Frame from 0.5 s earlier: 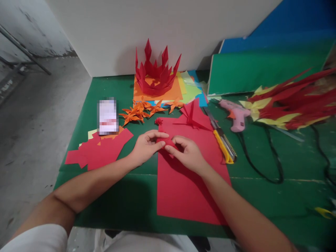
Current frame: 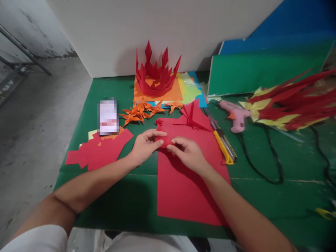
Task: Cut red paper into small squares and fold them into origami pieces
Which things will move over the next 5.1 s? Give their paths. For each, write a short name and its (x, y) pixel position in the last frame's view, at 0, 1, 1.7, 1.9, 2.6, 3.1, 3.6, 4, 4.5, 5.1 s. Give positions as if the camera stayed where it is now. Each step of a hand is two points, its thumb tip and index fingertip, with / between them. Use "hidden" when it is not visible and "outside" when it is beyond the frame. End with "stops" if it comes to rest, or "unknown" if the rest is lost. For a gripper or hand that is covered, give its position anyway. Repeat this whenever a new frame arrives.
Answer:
small folded red paper piece: (166, 141) (165, 139) (165, 143) (169, 143) (168, 142) (168, 146) (167, 147) (169, 149) (169, 150) (169, 146)
left hand: (165, 142)/(165, 135) (168, 146)/(163, 133) (168, 140)/(165, 139) (170, 142)/(166, 139) (170, 144)/(165, 133) (169, 140)/(164, 142) (171, 140)/(164, 144) (173, 141)/(167, 145) (171, 145)/(166, 147) (171, 143)/(164, 142)
right hand: (167, 144)/(172, 152) (168, 143)/(171, 146) (170, 147)/(168, 142) (177, 140)/(176, 129) (176, 143)/(173, 137) (176, 145)/(171, 143) (173, 147)/(172, 147) (176, 147)/(174, 147) (177, 151)/(173, 151) (177, 145)/(174, 146)

